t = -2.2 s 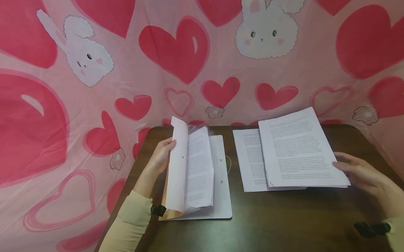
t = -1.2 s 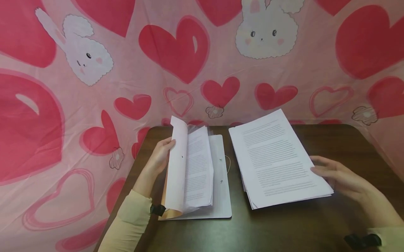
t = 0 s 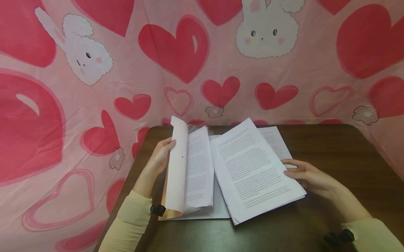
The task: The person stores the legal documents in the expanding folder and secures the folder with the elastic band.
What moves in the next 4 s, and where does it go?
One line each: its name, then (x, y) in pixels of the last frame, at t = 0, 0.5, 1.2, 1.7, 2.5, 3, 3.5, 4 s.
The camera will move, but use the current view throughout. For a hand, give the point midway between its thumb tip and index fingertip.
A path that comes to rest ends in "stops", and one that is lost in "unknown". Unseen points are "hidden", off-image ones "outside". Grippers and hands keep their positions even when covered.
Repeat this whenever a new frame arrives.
stack of printed documents: (254, 170) (246, 168) (243, 159) (242, 157) (238, 159) (233, 163) (232, 165) (239, 161)
right hand: (285, 170) (273, 166) (268, 156) (265, 155) (263, 159) (261, 165) (260, 168) (268, 166)

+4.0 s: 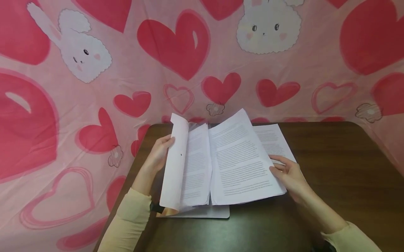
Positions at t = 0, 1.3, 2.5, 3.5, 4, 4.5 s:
right hand: (270, 164) (264, 161) (261, 166) (267, 164) (264, 165) (267, 163)

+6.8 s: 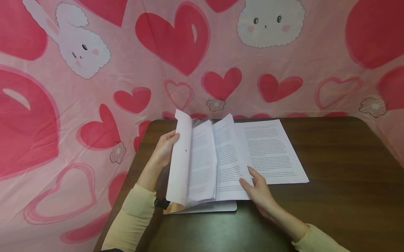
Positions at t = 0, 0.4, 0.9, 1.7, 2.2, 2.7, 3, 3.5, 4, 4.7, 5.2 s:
right hand: (241, 174) (235, 175) (237, 173) (236, 174) (228, 174) (222, 175) (220, 175) (229, 172) (256, 165) (282, 150) (293, 150)

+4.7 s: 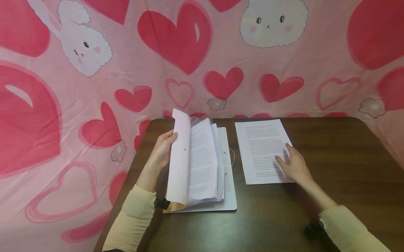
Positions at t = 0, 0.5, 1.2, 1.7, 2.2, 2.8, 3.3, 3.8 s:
right hand: (283, 150) (294, 149) (291, 158) (294, 154) (297, 157) (297, 153) (308, 155) (298, 163)

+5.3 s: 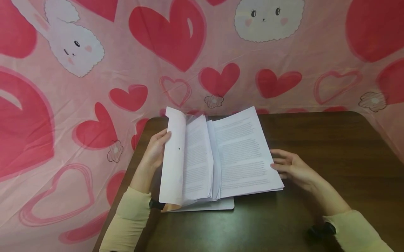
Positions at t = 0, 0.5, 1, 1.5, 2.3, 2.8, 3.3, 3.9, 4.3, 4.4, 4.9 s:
orange and white expanding folder: (194, 164) (194, 164) (196, 164) (197, 164) (198, 163) (199, 163) (200, 163) (202, 163) stops
stack of printed documents: (240, 155) (237, 155) (232, 157) (228, 158) (227, 160) (226, 160) (224, 162) (224, 163) (225, 164) (225, 164) hidden
left hand: (172, 131) (172, 131) (173, 131) (174, 131) (175, 130) (175, 130) (177, 130) (179, 131) (181, 131) (181, 131) (187, 132)
right hand: (268, 160) (266, 162) (258, 163) (248, 164) (236, 166) (230, 167) (226, 168) (223, 170) (224, 171) (225, 171) (241, 166)

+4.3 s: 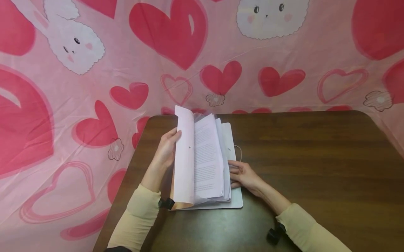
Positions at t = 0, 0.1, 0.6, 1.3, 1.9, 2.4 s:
left hand: (182, 130) (182, 130) (188, 131) (197, 134) (212, 138) (220, 141)
right hand: (225, 170) (227, 170) (243, 166) (254, 160) (258, 161) (257, 163)

